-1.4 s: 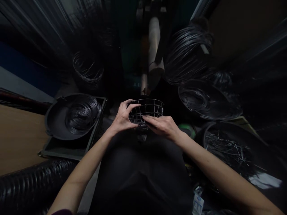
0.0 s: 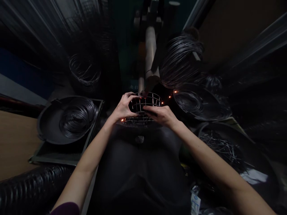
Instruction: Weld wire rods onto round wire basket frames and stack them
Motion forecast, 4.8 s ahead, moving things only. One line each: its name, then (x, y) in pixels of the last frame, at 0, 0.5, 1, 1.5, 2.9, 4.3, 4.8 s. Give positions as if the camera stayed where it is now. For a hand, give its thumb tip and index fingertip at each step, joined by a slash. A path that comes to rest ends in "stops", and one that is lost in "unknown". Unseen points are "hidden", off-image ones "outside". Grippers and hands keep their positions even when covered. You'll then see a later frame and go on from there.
round wire basket frame: (143, 109) (143, 106) (141, 100) (136, 110) (144, 111) (141, 95) (139, 93)
left hand: (139, 116)/(139, 99) (140, 110)/(139, 92) (136, 105)/(129, 84) (129, 117)/(119, 97) (138, 113)/(140, 99) (130, 112)/(123, 87) (127, 109)/(125, 89)
right hand: (146, 113)/(142, 109) (149, 106)/(146, 102) (167, 101)/(162, 104) (168, 145)/(166, 138) (147, 113)/(143, 107) (215, 143)/(215, 142) (206, 141)/(207, 139)

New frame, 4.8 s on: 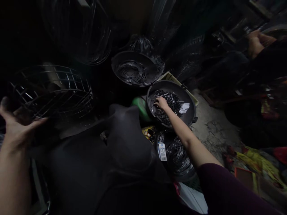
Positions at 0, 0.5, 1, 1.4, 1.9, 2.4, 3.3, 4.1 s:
round wire basket frame: (52, 93) (56, 93) (65, 125) (74, 122) (69, 115) (63, 113) (59, 105) (52, 122)
left hand: (49, 122)/(8, 99) (51, 124)/(7, 98) (65, 140)/(27, 117) (76, 136)/(62, 119) (69, 126)/(52, 109) (63, 123)/(45, 104) (53, 106)/(33, 86) (44, 140)/(5, 118)
right hand: (155, 103)/(155, 100) (156, 101)/(157, 99) (124, 116)/(128, 114) (83, 132)/(78, 122) (74, 120)/(69, 116) (69, 116)/(62, 112) (65, 94)/(66, 93) (106, 130)/(106, 119)

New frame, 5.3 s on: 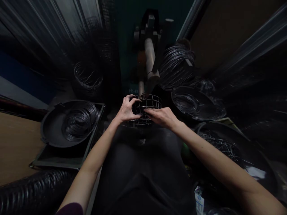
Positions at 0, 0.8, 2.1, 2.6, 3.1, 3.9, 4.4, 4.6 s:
round wire basket frame: (144, 110) (143, 106) (138, 96) (139, 95) (141, 108) (146, 115) (145, 109) (145, 109)
left hand: (139, 115)/(140, 102) (140, 107)/(140, 95) (130, 111)/(124, 90) (128, 110)/(123, 92) (132, 115)/(120, 96) (141, 122)/(141, 108) (142, 115)/(141, 101) (141, 113)/(141, 100)
right hand: (148, 114)/(143, 110) (151, 105)/(151, 105) (202, 148)/(205, 147) (209, 146)/(209, 143) (211, 141)/(208, 141) (148, 121)/(144, 117) (148, 113)/(145, 110) (148, 111)/(144, 109)

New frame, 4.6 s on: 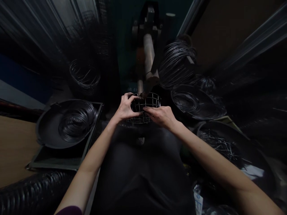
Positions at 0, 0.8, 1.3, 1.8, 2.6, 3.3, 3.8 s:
round wire basket frame: (143, 109) (141, 103) (140, 99) (139, 114) (142, 111) (142, 112) (141, 107)
left hand: (140, 113)/(139, 99) (139, 101)/(137, 88) (129, 110)/(119, 94) (133, 120)/(133, 106) (138, 117)/(139, 102) (139, 114)/(139, 99) (139, 107)/(138, 93)
right hand: (146, 111)/(143, 108) (149, 98)/(150, 97) (171, 135)/(170, 139) (142, 119)/(142, 119) (152, 116)/(144, 108) (147, 112)/(143, 106) (150, 104)/(149, 103)

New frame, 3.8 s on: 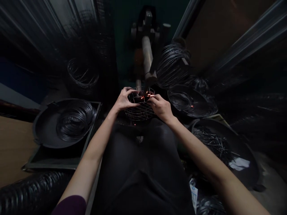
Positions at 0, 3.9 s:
round wire basket frame: (140, 105) (142, 140)
left hand: (139, 105)/(137, 91) (113, 138)/(114, 131)
right hand: (149, 102)/(148, 101) (162, 135)/(162, 133)

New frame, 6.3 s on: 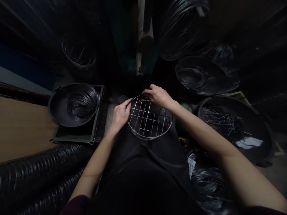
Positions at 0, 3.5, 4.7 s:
left hand: (130, 104)/(133, 99) (49, 110)/(53, 109) (140, 104)/(141, 101)
right hand: (144, 95)/(141, 95) (152, 135)/(148, 130) (165, 129)/(166, 125)

